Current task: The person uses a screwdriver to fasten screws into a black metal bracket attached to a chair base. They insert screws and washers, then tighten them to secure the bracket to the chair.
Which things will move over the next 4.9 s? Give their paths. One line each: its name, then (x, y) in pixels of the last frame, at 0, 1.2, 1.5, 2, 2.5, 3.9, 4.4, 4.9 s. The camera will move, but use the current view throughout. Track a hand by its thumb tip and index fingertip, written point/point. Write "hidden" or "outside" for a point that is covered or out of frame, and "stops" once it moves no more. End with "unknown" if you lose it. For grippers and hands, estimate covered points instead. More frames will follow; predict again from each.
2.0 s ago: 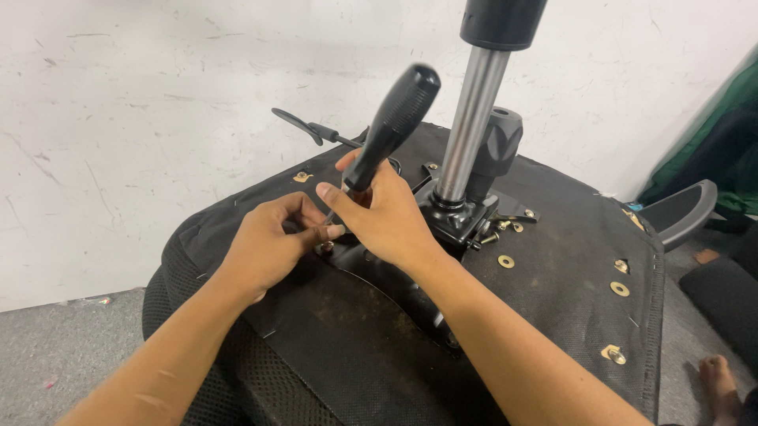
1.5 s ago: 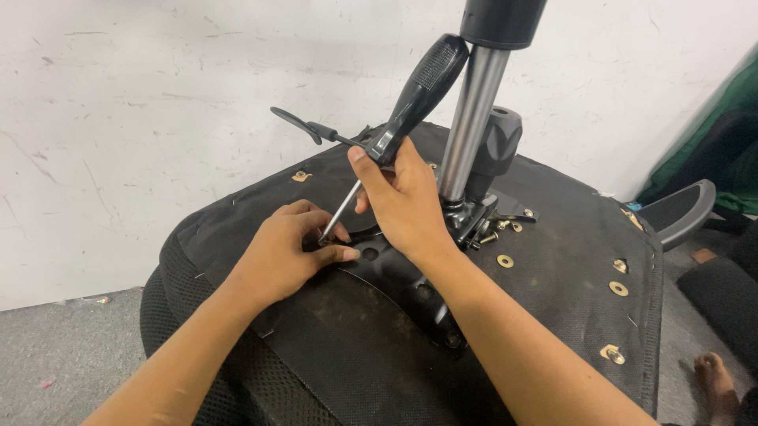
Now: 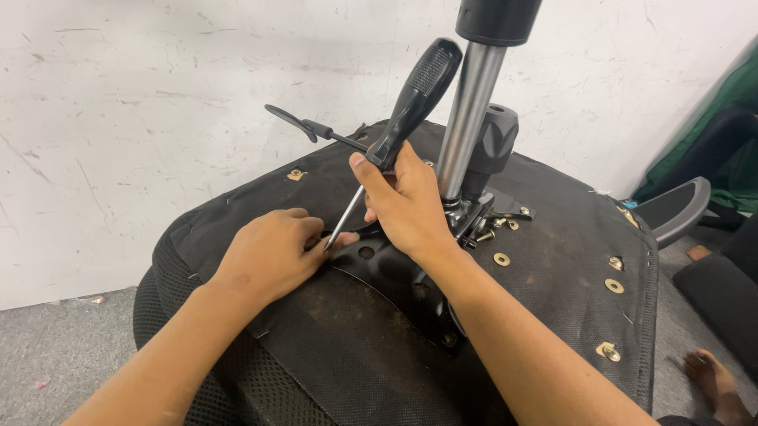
left hand: (347, 240)/(302, 259) (347, 247)/(300, 261) (330, 252)/(321, 239) (344, 234)/(312, 247) (332, 251)/(300, 255) (326, 244)/(311, 243) (346, 249)/(300, 268) (330, 241)/(314, 241)

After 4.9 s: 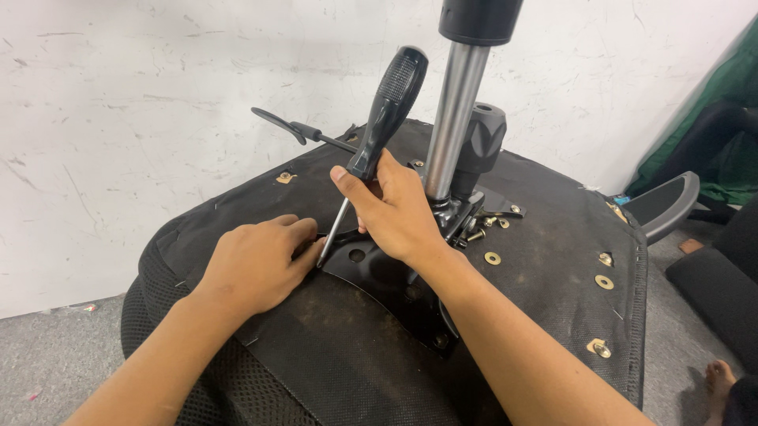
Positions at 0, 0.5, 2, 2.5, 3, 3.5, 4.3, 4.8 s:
left hand: (321, 246)/(304, 247) (334, 257)/(294, 260) (324, 243)/(305, 252) (324, 252)/(298, 241) (324, 238)/(308, 250) (322, 232)/(300, 261) (321, 232)/(303, 238) (315, 221)/(299, 257)

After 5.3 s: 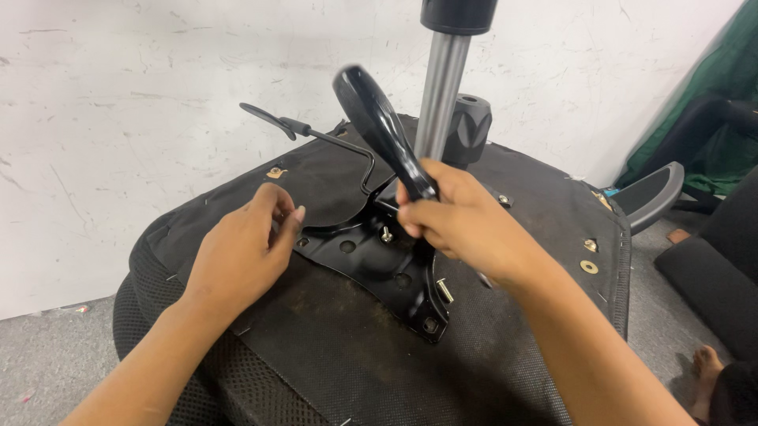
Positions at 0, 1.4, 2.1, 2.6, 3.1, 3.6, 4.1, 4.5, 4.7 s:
black-handled screwdriver: (415, 178) (433, 256) stops
left hand: (297, 213)/(284, 212) (299, 222)/(293, 228) (300, 225)/(292, 229) (300, 225)/(292, 228) (301, 224)/(291, 226) (311, 224)/(288, 229) (308, 220)/(293, 226) (300, 227)/(296, 222) (309, 227)/(306, 227)
right hand: (410, 212)/(409, 206) (425, 267)/(435, 273) (427, 270)/(436, 277) (425, 271)/(437, 277) (424, 272)/(435, 277) (425, 270)/(435, 275) (426, 270)/(434, 275) (425, 269)/(435, 273) (416, 268)/(433, 268)

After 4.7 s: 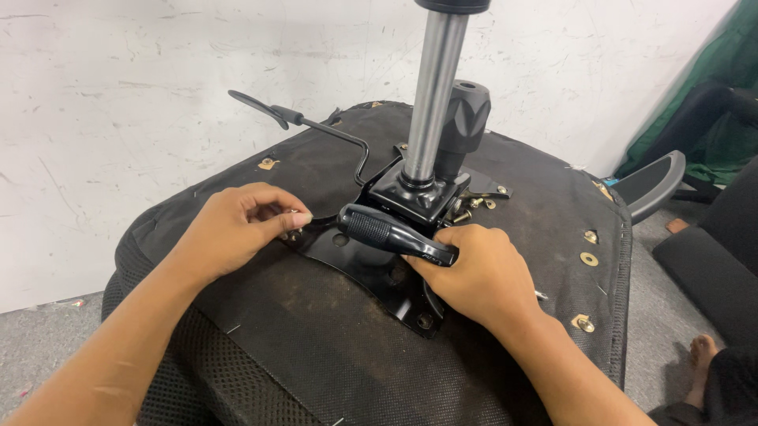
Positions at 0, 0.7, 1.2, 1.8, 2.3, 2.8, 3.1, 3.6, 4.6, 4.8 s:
black-handled screwdriver: (432, 251) (436, 249) (437, 246) (410, 177) (330, 111) (322, 112) (309, 112) (283, 114) (304, 119) (290, 117)
small metal screw: (294, 218) (296, 228) (300, 230) (302, 229) (301, 228) (300, 230) (299, 230) (296, 235) hidden hidden
left hand: (303, 219)/(301, 218) (298, 237)/(302, 220) (302, 235)/(304, 222) (298, 237)/(301, 230) (299, 235)/(298, 214) (303, 235)/(282, 179) (298, 235)/(282, 189) (300, 230)/(284, 225) (305, 236)/(296, 219) (299, 234)/(294, 225)
right hand: (413, 259)/(431, 260) (408, 256)/(433, 264) (411, 251)/(436, 258) (372, 188)/(405, 229) (322, 121)/(317, 123) (314, 126)/(304, 130) (292, 152)/(303, 126) (273, 175)/(274, 167) (286, 186)/(291, 173) (284, 186)/(274, 169)

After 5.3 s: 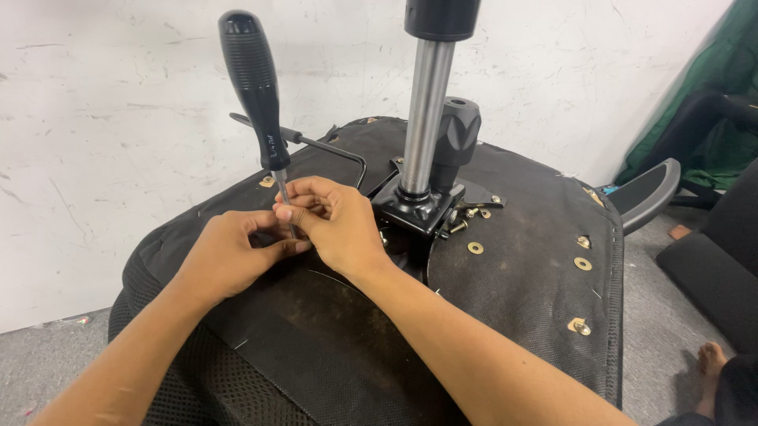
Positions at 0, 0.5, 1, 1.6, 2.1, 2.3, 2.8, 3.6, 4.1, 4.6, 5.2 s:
black-handled screwdriver: (270, 138) (287, 138) (283, 136) (293, 144) (268, 142) (260, 143) (246, 148) (275, 143) (290, 142) (296, 139) (278, 138)
left hand: (303, 247)/(299, 227) (299, 241)/(295, 225) (297, 242)/(293, 239) (300, 247)/(294, 228) (293, 240)/(286, 236) (292, 243)/(288, 239) (289, 236)/(283, 222) (294, 225)/(292, 211) (299, 232)/(303, 221) (298, 231)/(300, 213) (294, 224)/(300, 218)
right hand: (280, 211)/(281, 199) (280, 213)/(292, 203) (283, 202)/(277, 187) (281, 213)/(294, 206) (279, 198)/(271, 190) (277, 203)/(275, 200) (267, 207)/(279, 198) (277, 206)/(289, 196) (291, 198)/(285, 192) (287, 198)/(288, 191) (289, 176)/(284, 142)

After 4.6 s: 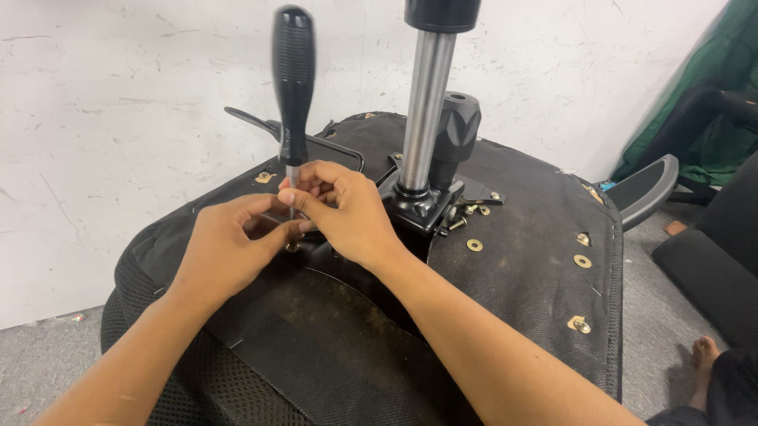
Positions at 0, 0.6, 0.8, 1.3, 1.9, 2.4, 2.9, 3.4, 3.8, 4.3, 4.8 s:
black-handled screwdriver: (294, 135) (275, 134) (279, 137) (280, 137) (295, 140) (284, 142) (267, 140) stops
small metal screw: (443, 296) (443, 296) (443, 296) (443, 296) (443, 296) (443, 296) (440, 297) (445, 289) (424, 322) stops
left hand: (296, 229)/(297, 211) (291, 222)/(298, 216) (294, 223)/(294, 197) (302, 218)/(295, 198) (305, 216)/(302, 198) (295, 215)/(299, 200) (291, 204)/(295, 197) stops
right hand: (284, 195)/(285, 188) (286, 173)/(281, 139) (287, 178)/(290, 138) (294, 157)/(285, 140) (297, 155)/(282, 144) (319, 138)/(302, 126) (454, 291)/(448, 282) (450, 299)/(440, 283) (430, 319)/(420, 306) (434, 316)/(429, 311) (427, 323)/(433, 313)

